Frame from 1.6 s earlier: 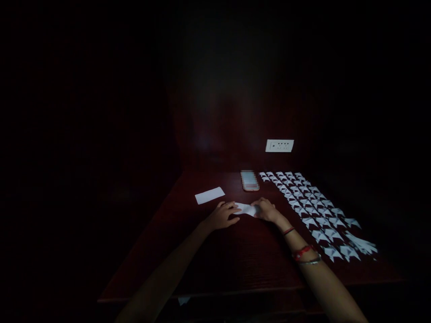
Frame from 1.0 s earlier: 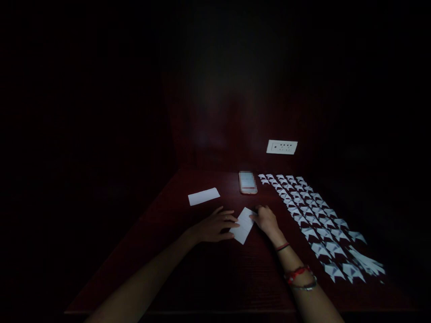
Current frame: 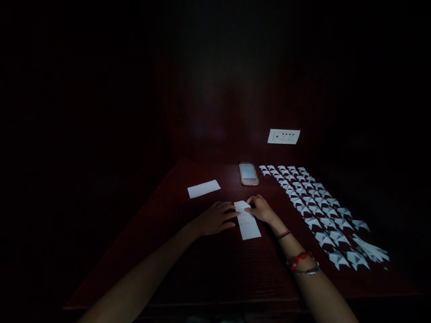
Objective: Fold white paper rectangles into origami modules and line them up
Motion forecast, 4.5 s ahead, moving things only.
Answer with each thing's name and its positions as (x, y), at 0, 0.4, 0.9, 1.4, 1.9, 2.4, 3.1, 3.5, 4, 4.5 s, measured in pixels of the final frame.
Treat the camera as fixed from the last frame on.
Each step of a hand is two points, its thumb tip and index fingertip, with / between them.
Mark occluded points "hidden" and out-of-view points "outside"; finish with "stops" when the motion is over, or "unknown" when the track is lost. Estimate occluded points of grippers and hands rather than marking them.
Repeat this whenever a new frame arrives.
left hand: (234, 225)/(241, 214) (234, 226)/(241, 213) (233, 224)/(239, 211) (232, 223)/(237, 210) (233, 223)/(238, 209) (232, 222)/(237, 209) (232, 219)/(238, 210) stops
right hand: (247, 209)/(247, 204) (246, 206)/(245, 193) (247, 211)/(238, 208) (248, 215)/(237, 212) (247, 216)/(237, 215) (248, 217)/(237, 215) (246, 218)/(239, 213) (251, 220)/(248, 222) (243, 216)/(238, 208) (247, 217)/(242, 212)

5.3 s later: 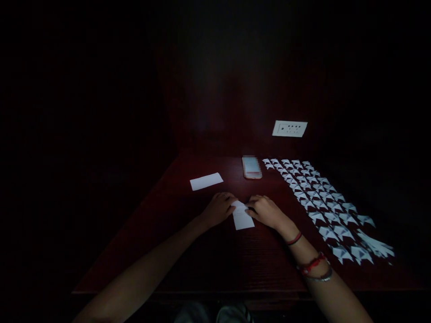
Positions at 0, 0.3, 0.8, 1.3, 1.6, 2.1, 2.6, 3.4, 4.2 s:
white paper sheet: (242, 215) (245, 217) (244, 217) (243, 207) (247, 208) (249, 208) (253, 207) (244, 204) (237, 209)
left hand: (236, 208)/(240, 200) (237, 213)/(238, 205) (236, 202)/(236, 203) (230, 196)/(231, 199) (231, 198)/(232, 200) (232, 199)/(234, 198) (221, 193)/(223, 194) (235, 211)/(233, 209) (234, 210)/(236, 205)
right hand: (247, 211)/(245, 208) (244, 207)/(242, 205) (242, 203)/(240, 204) (251, 196)/(249, 193) (247, 199)/(245, 200) (250, 199)/(248, 200) (254, 198)/(253, 200) (253, 198)/(250, 184) (248, 210)/(240, 211)

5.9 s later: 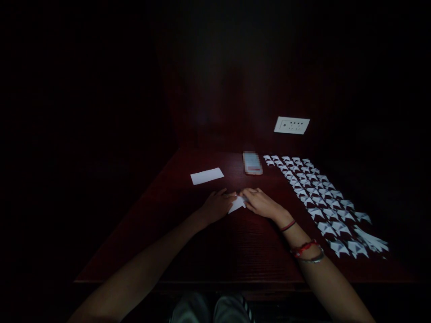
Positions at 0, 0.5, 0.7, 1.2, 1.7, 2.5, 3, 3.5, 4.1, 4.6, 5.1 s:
white paper sheet: (238, 204) (239, 203) (240, 202) (238, 203) (237, 203) (235, 195) (236, 203) (243, 201) (242, 204) stops
left hand: (232, 204)/(239, 199) (232, 204)/(238, 198) (231, 204)/(237, 198) (235, 204)/(239, 196) (235, 195)/(236, 196) (230, 190)/(231, 194) (233, 196)/(235, 198) (229, 190)/(231, 191) (236, 209)/(237, 208) (236, 206)/(240, 193) (236, 207)/(239, 198)
right hand: (247, 203)/(242, 198) (253, 201)/(250, 199) (260, 201)/(257, 199) (246, 200)/(244, 196) (244, 195)/(242, 194) (259, 189)/(257, 189) (246, 197)/(244, 196) (250, 194)/(248, 195) (248, 200)/(245, 194) (248, 203)/(246, 199) (249, 203)/(245, 199)

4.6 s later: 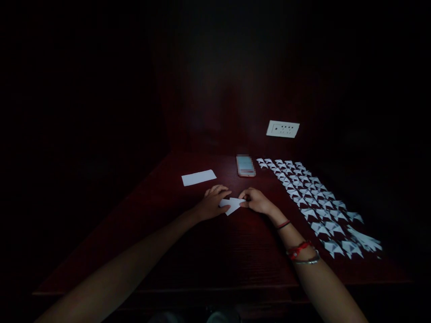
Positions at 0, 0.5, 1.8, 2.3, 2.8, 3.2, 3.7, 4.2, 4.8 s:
left hand: (229, 207)/(233, 194) (229, 208)/(232, 199) (230, 203)/(230, 206) (224, 207)/(233, 206) (221, 212)/(231, 207) (223, 205)/(228, 206) (228, 205)/(231, 203) (228, 199)/(230, 201) (226, 197)/(228, 200)
right hand: (242, 205)/(239, 200) (242, 205)/(239, 201) (241, 206)/(236, 207) (242, 208)/(233, 202) (244, 208)/(241, 208) (246, 201)/(240, 198) (238, 205)/(240, 205) (238, 199)/(237, 197) (255, 190)/(253, 190)

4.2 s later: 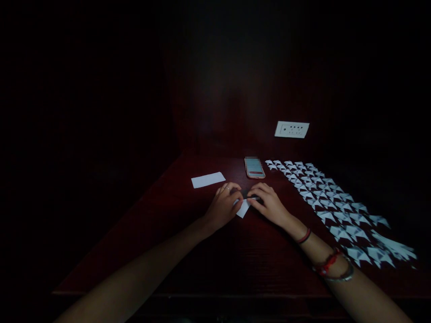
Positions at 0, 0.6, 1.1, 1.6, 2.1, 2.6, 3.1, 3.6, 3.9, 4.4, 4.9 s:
white paper sheet: (242, 208) (243, 199) (245, 203) (243, 199) (243, 206) (245, 213) (251, 211) (251, 211) (252, 211) (250, 210) (248, 209)
left hand: (241, 200)/(243, 202) (238, 198)/(241, 201) (244, 203)/(246, 203) (239, 192)/(240, 179) (243, 203)/(241, 183) (240, 208)/(242, 190) (246, 218)/(250, 213) (247, 219)/(250, 213) (247, 219)/(252, 213) (249, 223)/(254, 213) (248, 223)/(255, 214)
right hand: (251, 200)/(249, 199) (269, 190)/(267, 191) (253, 203)/(250, 204) (260, 199)/(258, 201) (251, 205)/(248, 202) (250, 208)/(248, 209) (251, 204)/(251, 206) (252, 203)/(253, 207) (256, 203)/(258, 208) (259, 206)/(260, 209) (260, 208)/(262, 212)

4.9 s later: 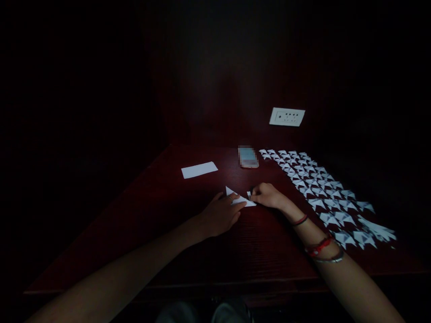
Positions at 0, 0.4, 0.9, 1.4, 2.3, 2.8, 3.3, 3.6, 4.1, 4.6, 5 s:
white paper sheet: (240, 199) (240, 199) (238, 200) (237, 200) (246, 187) (246, 187) (235, 203) (232, 203) (229, 193) (226, 192) (224, 190)
narrow white paper strip: (249, 194) (248, 193) (251, 193) (259, 190) (374, 212) hidden hidden hidden hidden hidden hidden
left hand: (240, 213)/(247, 204) (240, 214)/(247, 203) (239, 214)/(246, 203) (238, 214)/(245, 203) (361, 209)/(363, 202) (311, 193)/(314, 188) (227, 212)/(235, 199) (227, 211)/(233, 199) (226, 194)/(228, 193) (225, 188)/(227, 189) (218, 183)/(222, 186)
right hand: (252, 198)/(254, 202) (250, 198)/(252, 202) (255, 200)/(256, 203) (261, 198)/(262, 201) (386, 221)/(383, 222) (348, 197)/(350, 202) (245, 209)/(236, 195) (242, 206)/(234, 200) (237, 192)/(235, 194) (234, 191)/(232, 192) (237, 189)/(237, 192)

